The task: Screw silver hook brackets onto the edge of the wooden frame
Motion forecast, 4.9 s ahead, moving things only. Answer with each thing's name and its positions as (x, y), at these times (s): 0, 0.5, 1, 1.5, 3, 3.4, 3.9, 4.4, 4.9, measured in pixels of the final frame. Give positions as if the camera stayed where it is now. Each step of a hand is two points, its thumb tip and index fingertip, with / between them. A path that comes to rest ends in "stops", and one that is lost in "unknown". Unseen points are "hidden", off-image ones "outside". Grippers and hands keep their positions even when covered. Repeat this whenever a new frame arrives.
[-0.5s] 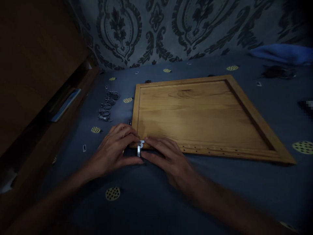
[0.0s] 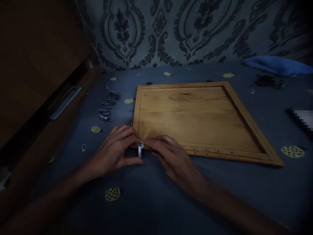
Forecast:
yellow and black screwdriver: (130, 123) (130, 123) (130, 123) (130, 123) (130, 123) (130, 123) (130, 123) (127, 126) (123, 131)
left hand: (146, 163)/(141, 145) (147, 161)/(141, 146) (147, 162)/(141, 145) (146, 161)/(142, 145) (142, 160)/(142, 131) (142, 161)/(141, 131) (109, 148)/(128, 146) unknown
right hand: (153, 150)/(138, 143) (152, 150)/(136, 146) (150, 156)/(140, 151) (147, 157)/(141, 155) (146, 156)/(140, 155) stops

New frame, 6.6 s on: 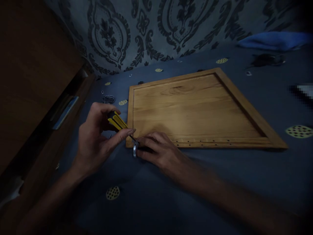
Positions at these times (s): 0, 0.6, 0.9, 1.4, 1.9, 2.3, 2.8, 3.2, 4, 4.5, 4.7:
yellow and black screwdriver: (122, 126) (123, 125) (123, 124) (124, 125) (124, 124) (125, 125) (125, 125) (125, 126) (112, 120) (121, 126) (122, 126)
left hand: (133, 127)/(123, 114) (131, 127)/(131, 108) (131, 127)/(130, 105) (131, 126)/(132, 107) (130, 126)/(133, 107) (131, 128)/(133, 104) (130, 129)/(135, 106) (130, 132)/(137, 107) (120, 119)/(116, 94) (127, 126)/(130, 104) (128, 126)/(131, 106)

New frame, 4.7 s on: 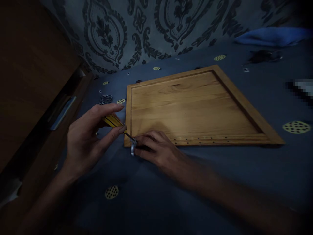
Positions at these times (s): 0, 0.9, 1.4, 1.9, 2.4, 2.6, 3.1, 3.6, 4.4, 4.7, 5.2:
yellow and black screwdriver: (118, 125) (118, 126) (119, 125) (119, 125) (119, 124) (119, 124) (112, 121) (117, 125) (118, 125) (102, 118) (103, 115)
left hand: (125, 125)/(127, 104) (126, 127)/(129, 106) (127, 127)/(125, 109) (126, 127)/(126, 108) (125, 125)/(126, 106) (125, 126)/(128, 106) (118, 121)/(117, 99) (123, 125)/(121, 105) (125, 127)/(124, 109) (113, 120)/(103, 97) (109, 114)/(104, 107)

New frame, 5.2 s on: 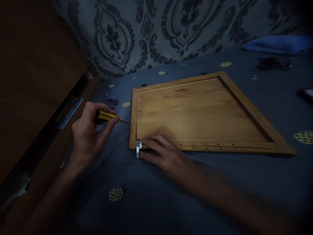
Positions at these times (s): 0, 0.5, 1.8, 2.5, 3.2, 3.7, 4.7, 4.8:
yellow and black screwdriver: (112, 117) (118, 144) (126, 126) stops
small screw: hidden hidden (114, 133) (139, 144) stops
left hand: (117, 117)/(113, 110) (125, 151)/(125, 148) (112, 133)/(116, 136) (138, 143)/(139, 146) (137, 143)/(139, 146) (138, 143)/(139, 146) (141, 142)/(141, 145) (141, 141)/(142, 144)

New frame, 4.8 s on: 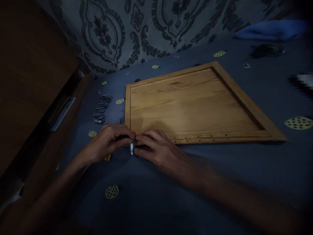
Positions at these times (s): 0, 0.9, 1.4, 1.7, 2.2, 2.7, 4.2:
yellow and black screwdriver: (112, 146) (112, 146) (112, 146) (112, 146) (112, 146) (112, 146) (90, 127)
left hand: (134, 138)/(136, 141) (127, 140)/(135, 141) (124, 142)/(138, 141) (132, 155)/(135, 143) (135, 156)/(136, 144) (135, 157)/(135, 145) (91, 120)/(74, 110)

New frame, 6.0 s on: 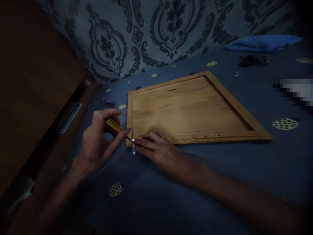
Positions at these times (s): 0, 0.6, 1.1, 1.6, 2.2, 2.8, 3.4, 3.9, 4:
left hand: (127, 130)/(120, 113) (128, 127)/(117, 108) (128, 126)/(120, 107) (127, 127)/(116, 105) (125, 128)/(115, 106) (123, 130)/(113, 107) (123, 136)/(107, 114) (125, 136)/(110, 114) (124, 134)/(110, 112)

